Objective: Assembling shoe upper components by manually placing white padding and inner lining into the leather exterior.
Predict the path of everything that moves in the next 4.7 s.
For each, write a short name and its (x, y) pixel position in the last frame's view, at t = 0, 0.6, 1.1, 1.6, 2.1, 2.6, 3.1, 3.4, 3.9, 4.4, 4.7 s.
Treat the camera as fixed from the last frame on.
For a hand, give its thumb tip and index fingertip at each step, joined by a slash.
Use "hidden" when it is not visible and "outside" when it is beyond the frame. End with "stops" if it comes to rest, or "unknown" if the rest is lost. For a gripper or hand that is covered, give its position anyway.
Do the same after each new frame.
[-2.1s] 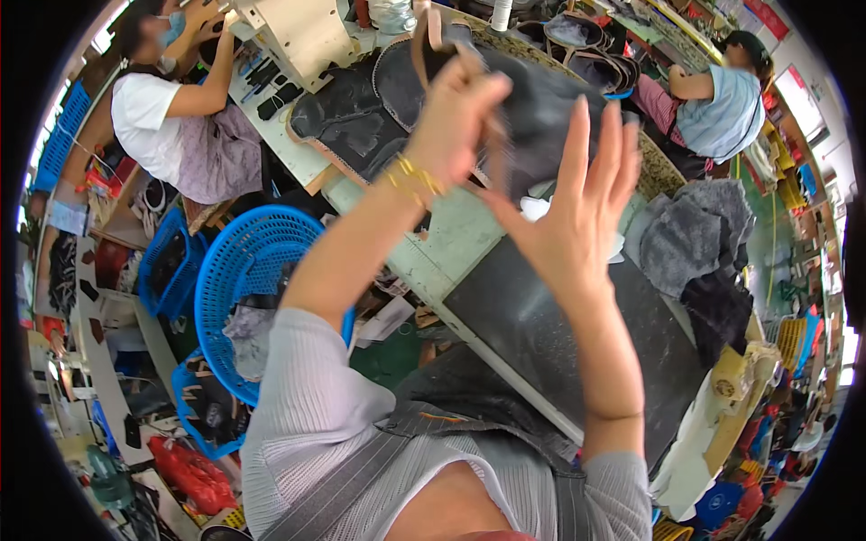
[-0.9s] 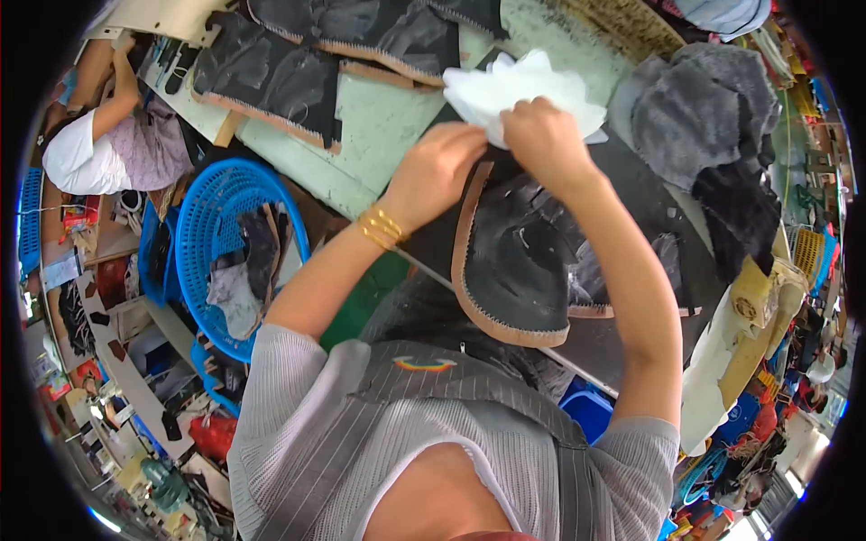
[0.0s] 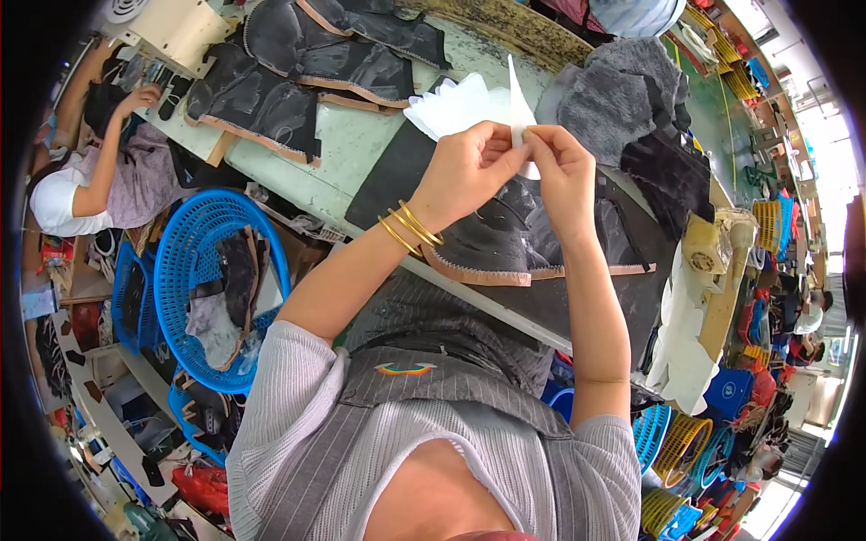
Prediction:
black leather boot upper with tan edge: (521, 237) (521, 237) (537, 225) (525, 217) (525, 217) (525, 217) (525, 217) (520, 218) (487, 221) stops
white half-moon toe padding: (520, 115) (350, 117) (464, 227) (459, 258) (482, 244) (441, 233) stops
white notched heel padding: hidden hidden hidden hidden hidden hidden (740, 337) (694, 315) (545, 274) (549, 282) (547, 294)
left hand: (521, 149)/(517, 140) (323, 146)/(335, 139) (475, 314)/(477, 265) (445, 223)/(449, 204) (450, 286)/(462, 253) (522, 305)/(544, 282) (651, 322)/(649, 306) (568, 290)/(588, 269) (508, 265)/(503, 242) (512, 277)/(534, 261) (511, 313)/(548, 289)
right hand: (527, 137)/(520, 136) (477, 112)/(474, 91) (495, 257)/(499, 241) (476, 278)/(481, 254) (451, 290)/(461, 267) (661, 317)/(666, 311) (731, 370)/(733, 369) (714, 353)/(710, 344) (568, 282)/(571, 259) (568, 290)/(566, 272) (560, 302)/(560, 280)

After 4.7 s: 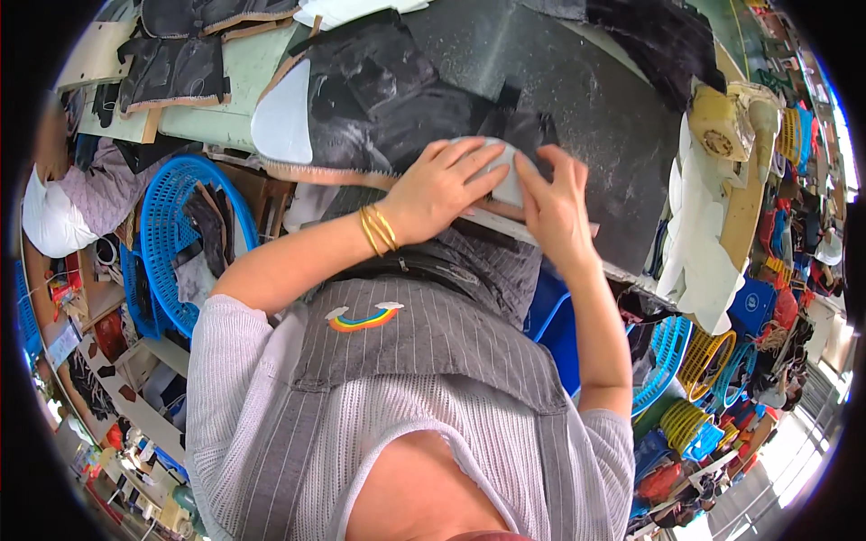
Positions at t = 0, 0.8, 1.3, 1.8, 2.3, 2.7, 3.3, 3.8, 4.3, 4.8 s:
black leather boot upper with tan edge: (413, 119) (413, 119) (395, 107) (388, 132) (394, 146) (389, 145) (393, 154) (431, 172) (441, 174) (441, 174)
white notched heel padding: (498, 172) (483, 179) (513, 196) stops
gray and dark purple fur lining: (629, 27) (629, 27) (629, 27) (629, 27) (629, 27) (629, 27) (629, 27) (629, 27) (628, 3) (537, 24)
left hand: (465, 203)/(504, 167) (466, 209)/(481, 199) (480, 183)/(488, 164) (474, 200)/(503, 144) (486, 215)/(498, 153) (482, 209)/(495, 152) (486, 194)/(496, 139) (529, 125)/(534, 117) outside outside
right hand: (528, 183)/(521, 154) (514, 226)/(509, 191) (560, 195)/(542, 168) (521, 124)/(517, 111) (520, 147)/(510, 131) (522, 158)/(508, 133) (532, 168)/(530, 137) (573, 104)/(588, 87) (661, 16)/(674, 6) unknown

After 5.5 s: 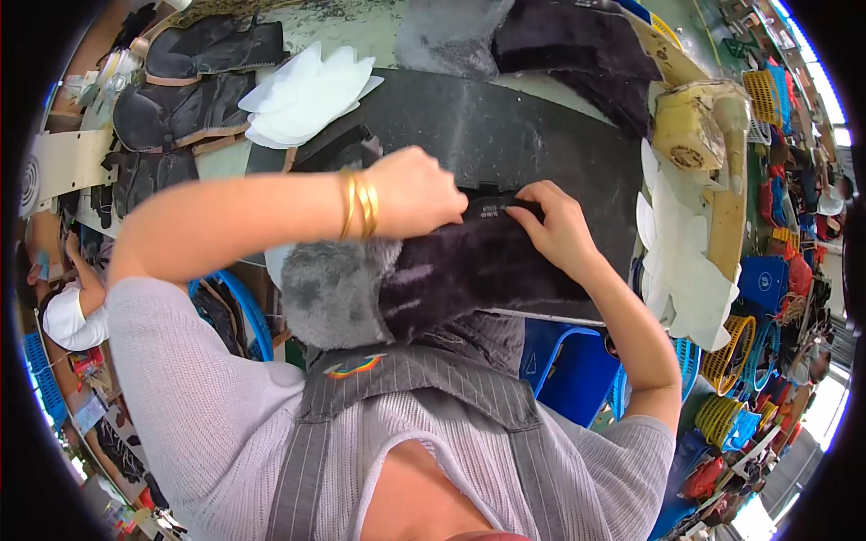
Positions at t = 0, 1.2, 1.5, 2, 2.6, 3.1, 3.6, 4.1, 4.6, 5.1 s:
black leather boot upper with tan edge: (345, 151) (334, 130) (335, 136) (336, 136) (346, 130) (345, 136) (337, 137) (332, 142) stops
gray and dark purple fur lining: (433, 270) (427, 244) (435, 256) (436, 241) (449, 242) (449, 238) (425, 245) (426, 243) (421, 240) (414, 243)
left hand: (451, 227)/(431, 208) (452, 188)/(426, 169) (492, 202)/(497, 176) (495, 189)/(503, 170) (492, 198)/(502, 177) (490, 193)/(495, 168) (490, 196)/(494, 160) (496, 202)/(496, 182) (473, 205)/(457, 174) (467, 204)/(442, 192)
right hand: (513, 209)/(522, 197) (516, 188)/(534, 186) (515, 192)/(534, 191) (536, 199)/(544, 198) (546, 270)/(563, 244) (560, 250)/(568, 234) (520, 204)/(539, 159) (521, 216)/(528, 206) (510, 207)/(520, 197) (506, 204)/(521, 201)

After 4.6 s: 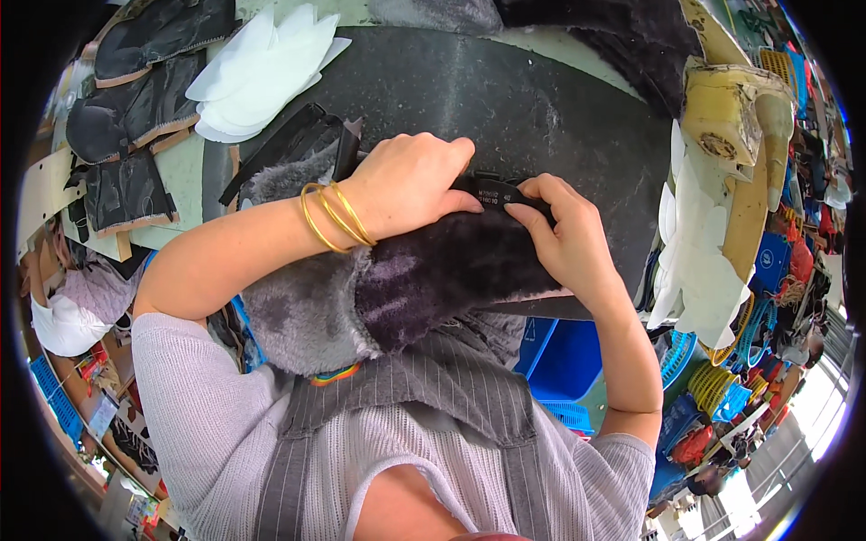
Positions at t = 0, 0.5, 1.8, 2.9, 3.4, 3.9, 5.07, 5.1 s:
black leather boot upper with tan edge: (291, 139) (292, 144) (308, 132) (329, 138) (454, 137) (451, 125) (473, 245) (471, 244)
gray and dark purple fur lining: (406, 268) (402, 270) (416, 270) (422, 291) (451, 293) (450, 289) (438, 314) (437, 313)
left hand: (472, 202)/(451, 163) (464, 203)/(434, 187) (483, 199)/(515, 183) (426, 248)/(417, 205) (476, 230)/(489, 223) (490, 228)/(497, 207) (438, 253)/(433, 232) (434, 250)/(428, 228)
right hand: (516, 207)/(529, 195) (512, 203)/(529, 198) (560, 231)/(574, 220) (491, 239)/(522, 237) (517, 270)/(537, 283) (514, 272)/(536, 287) (484, 306)/(488, 265) (484, 305)/(488, 265)

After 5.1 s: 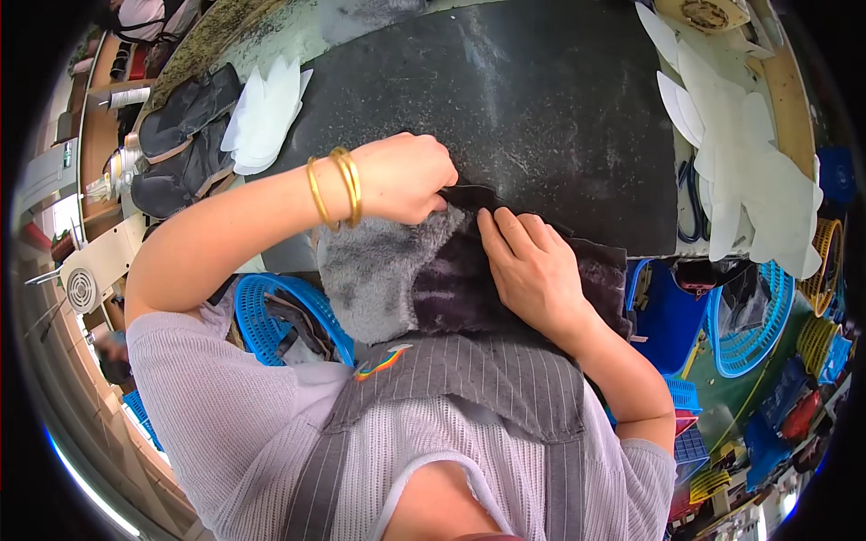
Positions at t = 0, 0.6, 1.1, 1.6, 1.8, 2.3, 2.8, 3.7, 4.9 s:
black leather boot upper with tan edge: (467, 196) (441, 164) (467, 158) (396, 256) (346, 310) (335, 355) (397, 415) (324, 369) (227, 326)
gray and dark purple fur lining: (447, 270) (437, 276) (428, 259) (394, 300) (382, 376) (391, 398) (382, 439) (372, 443) (370, 382)
left hand: (432, 210)/(423, 192) (419, 194)/(408, 175) (436, 157)/(420, 147) (353, 279)/(336, 290) (332, 363)/(314, 383) (373, 397)/(351, 362) (357, 428)/(359, 435) (335, 422)/(352, 441) (310, 340)/(237, 331)
right hand: (499, 257)/(485, 211) (466, 244)/(456, 190) (468, 224)/(453, 173) (427, 263)/(430, 244) (451, 325)/(420, 310) (410, 360)/(380, 361) (411, 418)/(401, 414) (413, 417)/(377, 416) (527, 376)/(495, 322)

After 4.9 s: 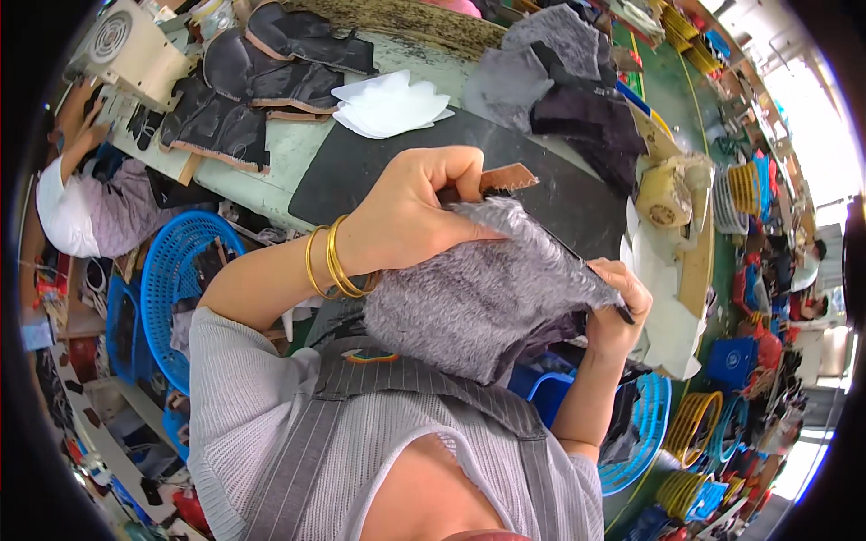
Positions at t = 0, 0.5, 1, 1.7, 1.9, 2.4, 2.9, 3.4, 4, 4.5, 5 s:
black leather boot upper with tan edge: (507, 183) (403, 233) (476, 248) (382, 235) (382, 235) (382, 235) (382, 235) (382, 235) (382, 235) (382, 235) (527, 177)
gray and dark purple fur lining: (487, 298) (467, 226) (483, 193) (468, 214) (469, 209) (469, 216) (472, 213) (484, 210) (494, 228) (487, 235) (465, 171)
left hand: (491, 239)/(447, 196) (425, 169)/(422, 144) (424, 171)/(429, 150) (405, 202)/(410, 197) (400, 199)/(418, 194) (388, 271)/(403, 249) (416, 262)/(436, 249) (413, 254)/(429, 247) (448, 264)/(459, 253) (520, 310)/(534, 278) (511, 217)/(517, 206)
right hand: (585, 310)/(585, 271) (465, 242)/(467, 179) (505, 157)/(491, 170) (444, 280)/(444, 215) (444, 276)/(440, 215) (445, 275)/(414, 233) (477, 277)/(465, 242) (464, 273)/(473, 242) (564, 278)/(552, 250) (556, 296)/(556, 266) (571, 247)/(572, 181)

